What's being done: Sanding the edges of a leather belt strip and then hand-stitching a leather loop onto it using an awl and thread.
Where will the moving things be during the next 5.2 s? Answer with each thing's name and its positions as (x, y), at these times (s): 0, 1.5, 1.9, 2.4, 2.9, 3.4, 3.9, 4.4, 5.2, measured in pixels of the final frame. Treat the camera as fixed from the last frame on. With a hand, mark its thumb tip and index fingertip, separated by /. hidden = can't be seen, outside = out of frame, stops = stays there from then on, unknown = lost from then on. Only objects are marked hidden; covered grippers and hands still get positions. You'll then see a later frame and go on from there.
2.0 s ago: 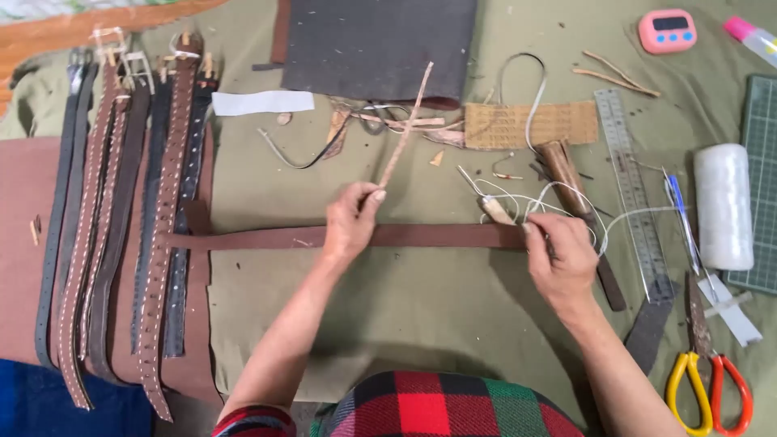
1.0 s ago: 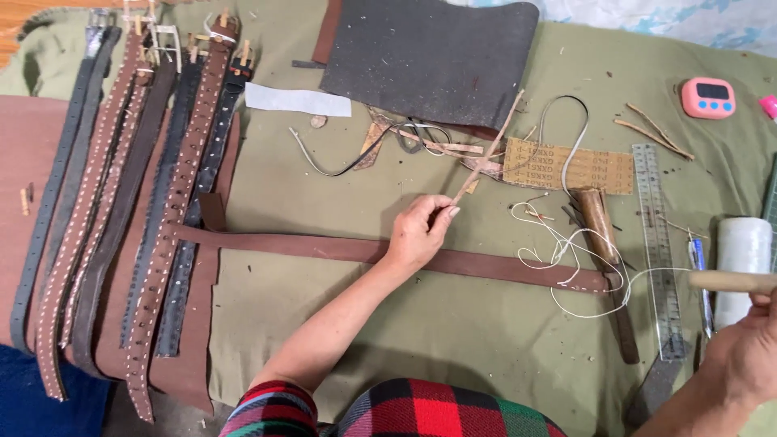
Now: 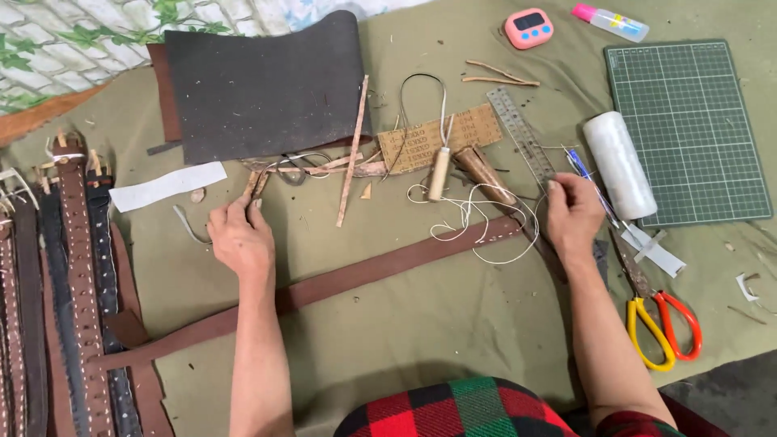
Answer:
sandpaper sheet: (441, 137) (437, 137) (421, 139) (460, 84) (463, 111) (459, 127) (544, 124) (486, 152) (391, 204)
short flat wood piece: (253, 188) (320, 222) (318, 227) (323, 236) (328, 226) (338, 223) (348, 200) (357, 179) (350, 207)
left hand: (256, 205)/(247, 200) (322, 229)/(315, 224) (316, 227)/(313, 223) (327, 239)/(321, 231) (328, 231)/(312, 215) (348, 225)/(338, 221) (376, 187)/(369, 188) (349, 200)/(333, 179) (346, 221)/(332, 208)
right hand: (552, 181)/(555, 176) (414, 184)/(403, 148) (434, 169)/(410, 136) (456, 99)/(467, 103) (480, 105)/(484, 102) (485, 128)/(491, 106) (605, 120)/(603, 135) (525, 143)/(519, 144) (402, 241)/(384, 198)

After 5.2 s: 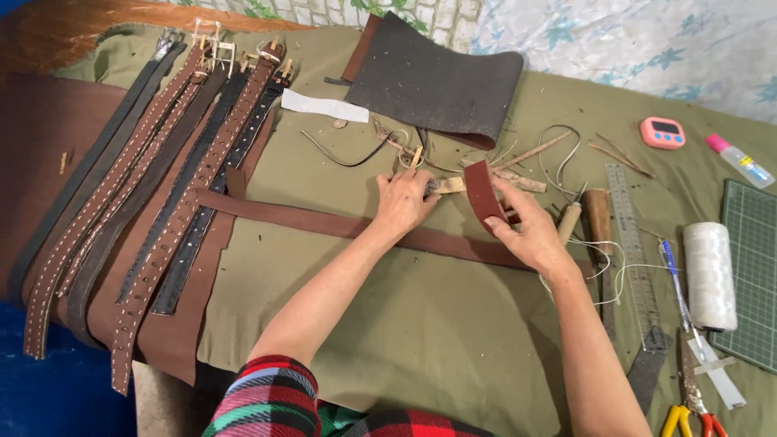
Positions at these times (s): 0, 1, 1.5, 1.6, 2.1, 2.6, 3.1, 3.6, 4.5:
sandpaper sheet: (486, 194) (477, 217) (497, 208) (486, 215) (480, 220) (476, 221) (477, 220) (476, 219) hidden
right hand: (483, 222)/(490, 178) (465, 229)/(443, 202) (487, 208)/(468, 182) (476, 217)/(456, 193) (466, 225)/(444, 199) (463, 224)/(442, 199) (464, 224)/(444, 201) (463, 222)/(444, 202) (439, 203)/(447, 183)

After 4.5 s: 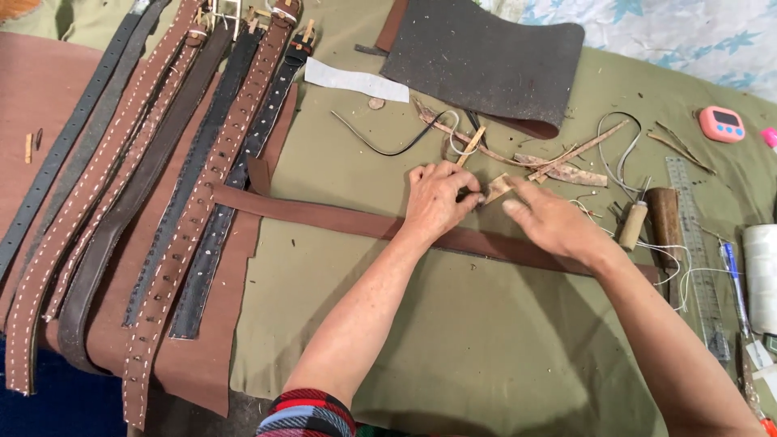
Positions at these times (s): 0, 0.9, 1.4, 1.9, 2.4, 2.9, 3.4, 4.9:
sandpaper sheet: hidden (533, 218) (548, 201) (534, 221) (550, 201) (528, 222) (555, 192) (607, 173)
left hand: (475, 201)/(476, 190) (473, 207)/(470, 191) (478, 207)/(473, 171) (469, 213)/(472, 167) (480, 207)/(475, 165) (464, 206)/(471, 165) (477, 206)/(475, 162) (541, 182)/(548, 168)
right hand: (506, 202)/(507, 177) (507, 217)/(495, 187) (525, 202)/(520, 181) (506, 222)/(497, 195) (529, 200)/(528, 176) (501, 223)/(491, 198) (542, 194)/(540, 175) (604, 171)/(577, 176)

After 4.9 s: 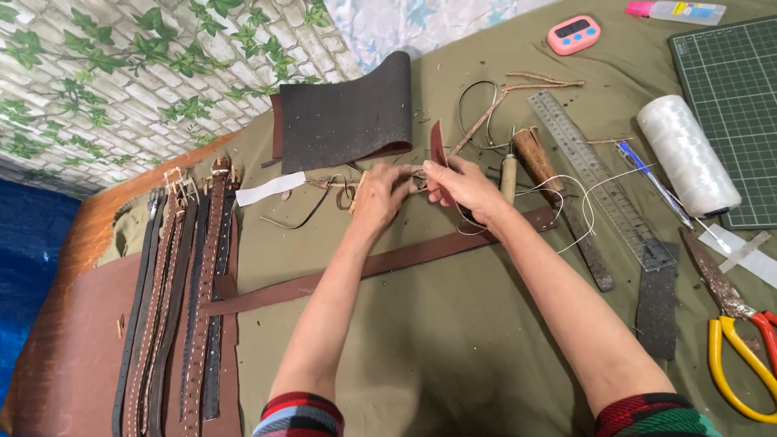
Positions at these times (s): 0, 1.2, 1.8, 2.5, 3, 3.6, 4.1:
sandpaper sheet: (439, 158) (471, 167) (470, 168) (469, 164) (397, 223) (419, 206) (403, 224)
short flat wood piece: hidden (405, 173) (380, 224) (380, 211) (370, 223) (379, 215) (389, 206)
left hand: (412, 187)/(411, 174) (407, 188)/(396, 177) (374, 222)/(382, 201) (370, 229)/(361, 211) (375, 235)/(369, 216) stops
right hand: (422, 163)/(427, 170) (464, 128)/(458, 155) (463, 128)/(458, 154) (464, 126)/(458, 147) (407, 242)/(388, 216) (425, 222)/(415, 201) (408, 245)/(394, 218)

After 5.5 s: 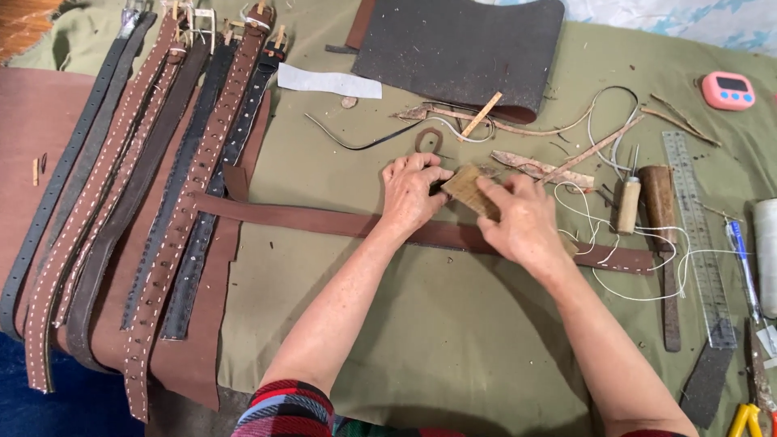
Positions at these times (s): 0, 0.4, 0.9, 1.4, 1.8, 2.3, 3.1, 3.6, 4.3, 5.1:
sandpaper sheet: (483, 199) (481, 200) (501, 185) (491, 192) (482, 196) (482, 194) (516, 181) (519, 183) (523, 172) (510, 178)
short flat wood piece: hidden (475, 172) (462, 180) (455, 183) (470, 179) (491, 173) (482, 178) (489, 175) (497, 176) (484, 179)
left hand: (445, 198)/(448, 176) (445, 199)/(449, 176) (451, 196)/(451, 177) (451, 196)/(451, 176) (448, 199)/(449, 176) (452, 196)/(454, 174) (484, 226)/(476, 194) (484, 224)/(481, 188) (489, 222)/(485, 196) (485, 223)/(477, 195)
right hand: (482, 221)/(479, 184) (480, 223)/(475, 189) (505, 205)/(504, 177) (490, 215)/(491, 176) (480, 219)/(482, 179) (483, 218)/(483, 184) (518, 199)/(521, 173) (505, 198)/(507, 172) (506, 191)/(520, 157) (494, 202)/(503, 158)

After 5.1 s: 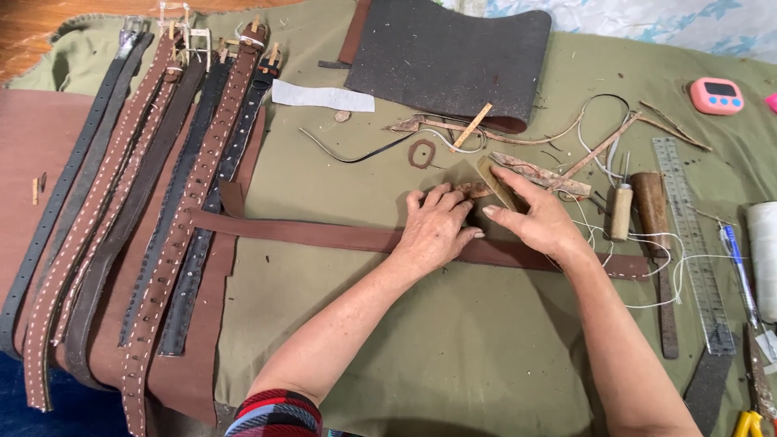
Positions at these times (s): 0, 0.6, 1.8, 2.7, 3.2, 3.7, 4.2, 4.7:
sandpaper sheet: (500, 188) (488, 205) (508, 191) (518, 188) (520, 188) (518, 191) (508, 189) (480, 207)
left hand: (478, 233)/(469, 206) (470, 235)/(463, 216) (473, 229)/(469, 206) (472, 224)/(471, 206) (484, 190)/(483, 189) (441, 182)/(430, 170) (449, 207)/(446, 193) (444, 207)/(446, 193)
right hand: (485, 213)/(492, 169) (491, 230)/(483, 196) (513, 214)/(511, 185) (518, 209)/(517, 177) (516, 213)/(522, 177) (516, 215)/(520, 180) (507, 216)/(511, 180) (486, 231)/(480, 199)

